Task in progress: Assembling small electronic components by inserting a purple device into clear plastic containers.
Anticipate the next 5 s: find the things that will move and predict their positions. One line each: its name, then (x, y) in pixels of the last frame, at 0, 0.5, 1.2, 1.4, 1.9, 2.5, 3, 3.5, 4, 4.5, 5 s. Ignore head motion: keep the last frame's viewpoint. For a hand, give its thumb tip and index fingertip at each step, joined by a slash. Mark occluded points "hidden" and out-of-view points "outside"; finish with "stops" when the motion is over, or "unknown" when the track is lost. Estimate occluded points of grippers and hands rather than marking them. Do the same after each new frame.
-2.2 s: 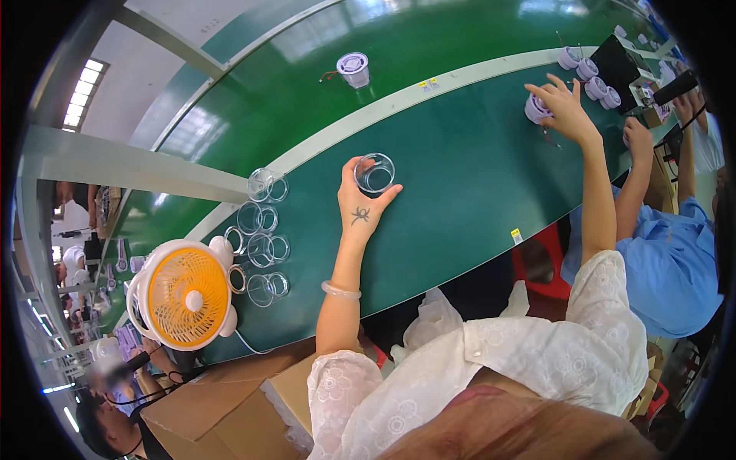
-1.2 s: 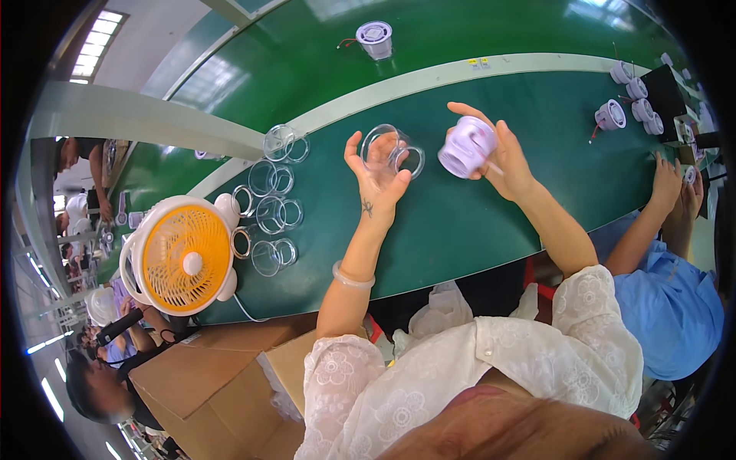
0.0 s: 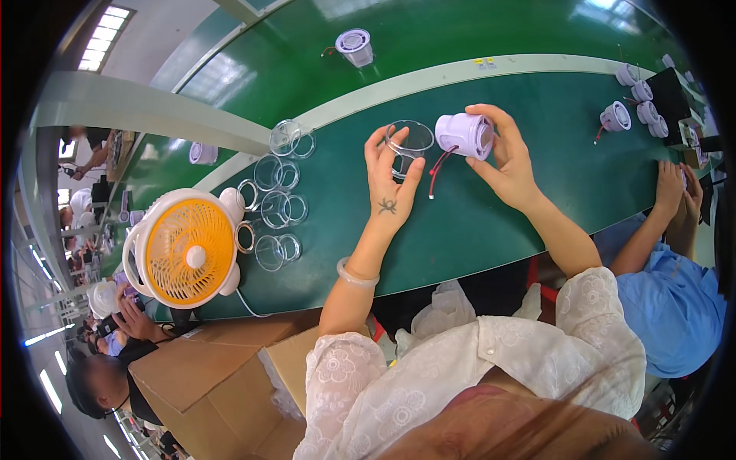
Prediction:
purple device with red wire: (465, 136) (482, 115) (438, 162) (434, 173) (445, 182) (462, 198) (433, 172) (479, 115) (467, 73) (463, 34) (463, 34)
clear plastic container: (408, 148) (423, 154) (425, 167) (427, 176) (443, 183) (462, 199) (431, 173) (476, 115) (463, 72) (462, 39) (462, 39)
purple device with red wire: (615, 117) (615, 117) (615, 117) (615, 117) (615, 117) (615, 117) (615, 117) (615, 117) (615, 117) (615, 117) (586, 96)
clear plastic container: (276, 174) (276, 174) (276, 174) (276, 174) (276, 174) (276, 174) (276, 174) (276, 174) (276, 174) (303, 172) (407, 152)
left hand: (422, 158)/(404, 131) (438, 173)/(424, 137) (426, 162)/(422, 163) (412, 159)/(412, 170) (465, 202)/(443, 153) (480, 225)/(458, 171) (440, 186)/(420, 143) (396, 153)/(407, 139) (317, 156)/(302, 149) (315, 168)/(312, 160) (424, 170)/(415, 147)
right hand: (468, 161)/(473, 108) (486, 135)/(499, 100) (454, 174)/(449, 135) (456, 182)/(448, 142) (490, 164)/(456, 156) (506, 175)/(450, 167) (457, 185)/(447, 143) (502, 104)/(460, 131) (473, 86)/(478, 54) (506, 60)/(511, 30) (575, 102)/(590, 74)

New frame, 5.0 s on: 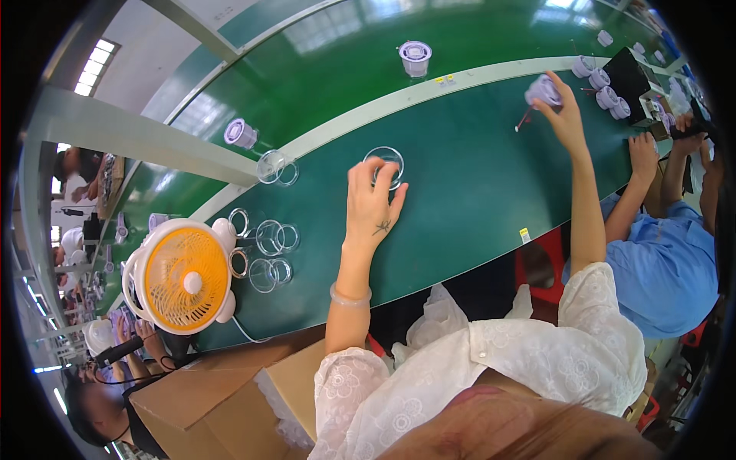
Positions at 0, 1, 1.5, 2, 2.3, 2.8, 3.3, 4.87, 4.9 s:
purple device with red wire: (543, 93) (442, 134) (450, 119) (438, 139) (425, 154) (422, 180) (429, 172) (418, 153) (421, 147)
clear plastic container: (383, 168) (388, 180) (387, 174) (386, 167) (393, 167) (409, 184) (410, 179) (415, 154) (418, 148)
left hand: (401, 185)/(391, 164) (382, 180)/(371, 151) (407, 183)/(360, 157) (403, 181)/(385, 154) (412, 188)/(395, 156) (400, 178)/(402, 186) (411, 202)/(367, 153) (387, 184)/(384, 155) (378, 180)/(381, 152)
right hand: (535, 102)/(545, 72) (472, 130)/(439, 110) (468, 113)/(441, 143) (448, 155)/(437, 124) (443, 166)/(422, 153) (432, 204)/(421, 164) (443, 194)/(425, 153) (443, 156)/(422, 140) (449, 135)/(425, 133)

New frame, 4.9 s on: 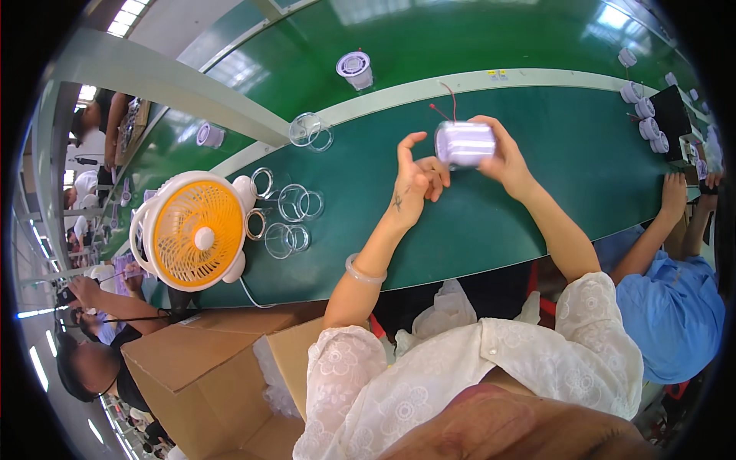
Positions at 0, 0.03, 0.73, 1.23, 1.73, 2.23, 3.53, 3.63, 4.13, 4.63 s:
purple device with red wire: (466, 143) (470, 137) (386, 78) (237, 209) stops
clear plastic container: (462, 143) (467, 137) (386, 81) (239, 210) stops
bunch of clear plastic containers: hidden hidden hidden hidden hidden hidden (319, 393) (322, 390) (344, 395) (335, 394)
left hand: (425, 168)/(423, 138) (417, 162)/(421, 134) (439, 327)/(430, 314) (284, 405)/(281, 406) (309, 397)/(305, 403) (317, 393)/(313, 397) (315, 404)/(324, 379) (314, 400)/(321, 373) (335, 407)/(337, 381) (329, 406)/(340, 383)
right hand: (485, 150)/(466, 130) (495, 131)/(469, 123) (478, 45)/(480, 18) (501, 66)/(515, 45) (501, 87)/(508, 65) (500, 85)/(504, 67) (495, 90)/(493, 76) (495, 90)/(493, 77) (491, 93)/(488, 83) (490, 94)/(486, 86)

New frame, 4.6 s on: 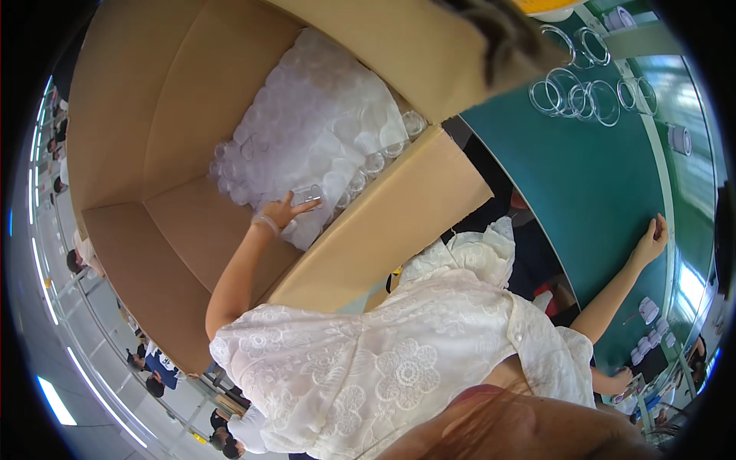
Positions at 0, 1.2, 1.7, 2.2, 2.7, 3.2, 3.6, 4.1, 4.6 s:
bunch of clear plastic containers: (296, 207) (258, 223) (509, 154) (532, 105) (538, 111) stops
clear plastic container: hidden hidden hidden hidden hidden hidden (259, 149) (601, 165) (613, 197)
left hand: (279, 216)/(313, 202) (257, 233)/(265, 211) (482, 178)/(509, 170) (515, 109)/(553, 113) (392, 309)/(418, 309) (253, 157)/(260, 140) (258, 180)/(252, 172) (578, 173)/(586, 167) (340, 182)/(338, 190)

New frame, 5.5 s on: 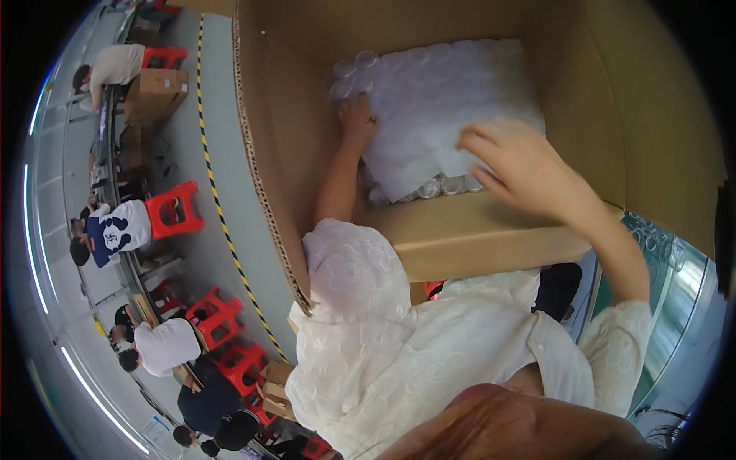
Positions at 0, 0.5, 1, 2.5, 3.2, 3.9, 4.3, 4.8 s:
left hand: (370, 121)/(360, 97) (396, 113)/(388, 108) (396, 143)/(398, 136) (364, 138)/(360, 135) (387, 72)/(391, 70) (346, 93)/(346, 91) (350, 74)/(344, 80) (361, 80)/(355, 84)
right hand: (481, 170)/(470, 149) (393, 109)/(369, 86) (418, 82)/(425, 59) (401, 93)/(408, 73) (447, 110)/(436, 94) (450, 89)/(450, 89) (474, 63)/(476, 61) (509, 28)/(494, 25)

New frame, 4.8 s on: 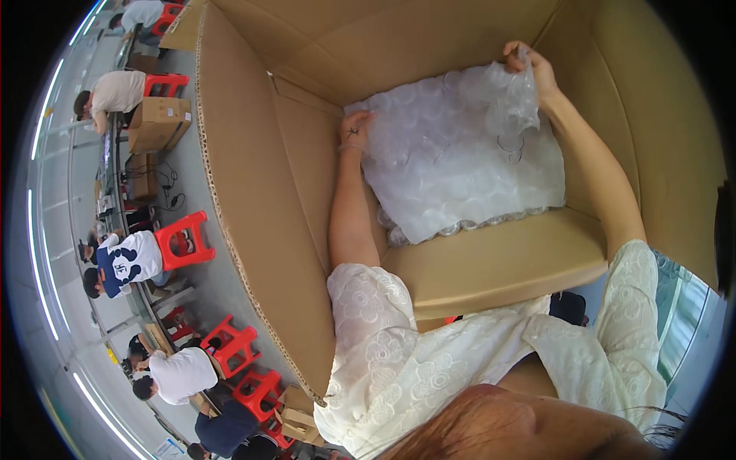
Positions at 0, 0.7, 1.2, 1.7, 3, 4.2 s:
translucent plastic packing sheet: (460, 155) (461, 158) (452, 154) (461, 157) (472, 155) (585, 316)
bunch of clear plastic containers: hidden hidden hidden (468, 92) (514, 140) (657, 266)
bunch of clear plastic containers: hidden hidden hidden (371, 129) (348, 84) (560, 188)
left hand: (373, 113)/(367, 116) (358, 83)/(354, 82) (408, 153)/(401, 150) (377, 133)/(365, 123) (352, 73)/(347, 78) (537, 233)/(530, 206)
right hand: (523, 58)/(509, 56) (515, 150)/(520, 138) (460, 107)/(459, 106) (474, 111)/(451, 104) (520, 141)/(500, 115) (661, 282)/(677, 272)

